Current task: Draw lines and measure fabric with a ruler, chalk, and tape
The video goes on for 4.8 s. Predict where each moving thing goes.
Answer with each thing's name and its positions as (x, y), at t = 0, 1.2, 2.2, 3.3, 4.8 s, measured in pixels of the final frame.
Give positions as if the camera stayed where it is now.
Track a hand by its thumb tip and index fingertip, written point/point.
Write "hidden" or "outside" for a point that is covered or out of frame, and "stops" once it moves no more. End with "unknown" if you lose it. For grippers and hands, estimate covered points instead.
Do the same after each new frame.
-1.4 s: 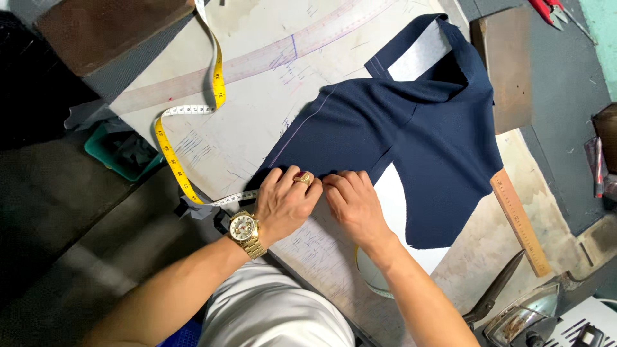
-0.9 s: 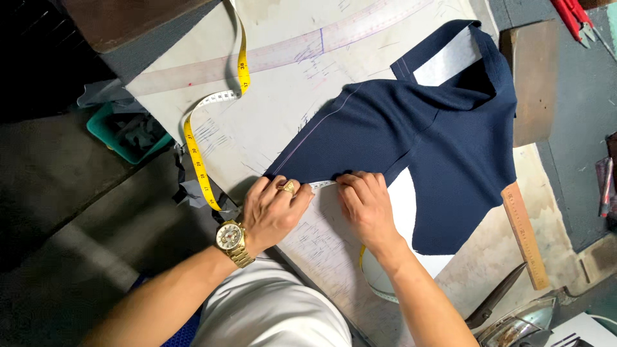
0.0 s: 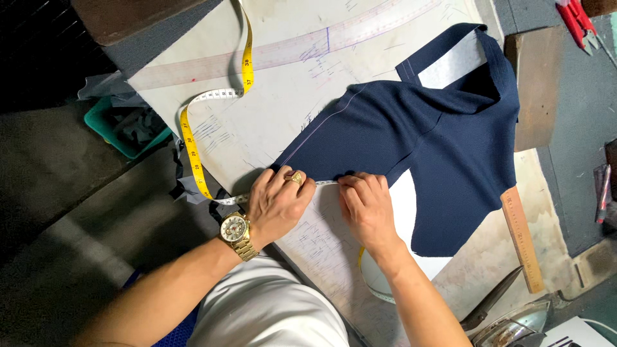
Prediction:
left hand: (304, 182)/(305, 187) (286, 189)/(283, 193) (253, 199)/(252, 201) (253, 197)/(254, 200) (219, 206)/(230, 204)
right hand: (342, 185)/(341, 193) (321, 186)/(323, 193) (293, 191)/(300, 197) (282, 199)/(285, 202) (266, 201)/(272, 203)

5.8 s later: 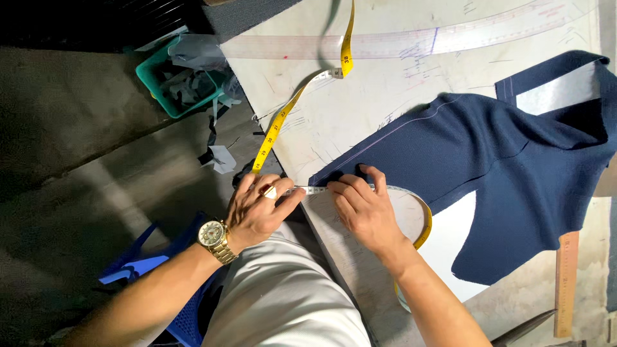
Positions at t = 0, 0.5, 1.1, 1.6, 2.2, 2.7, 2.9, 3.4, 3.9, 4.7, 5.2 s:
yellow and white measuring tape: (274, 128) (274, 129) (270, 121) (267, 103) (268, 100) (269, 100) (270, 100) (272, 98) (270, 96) (261, 103) (261, 104)
left hand: (288, 194)/(301, 191) (290, 194)/(302, 193) (307, 190)/(305, 191) (308, 181)/(306, 186) (310, 181)/(309, 184) (314, 184)/(309, 187) (315, 186)/(309, 188) (315, 187)/(309, 190) (315, 188)/(315, 190) (302, 181)/(299, 187) (301, 179)/(298, 186)

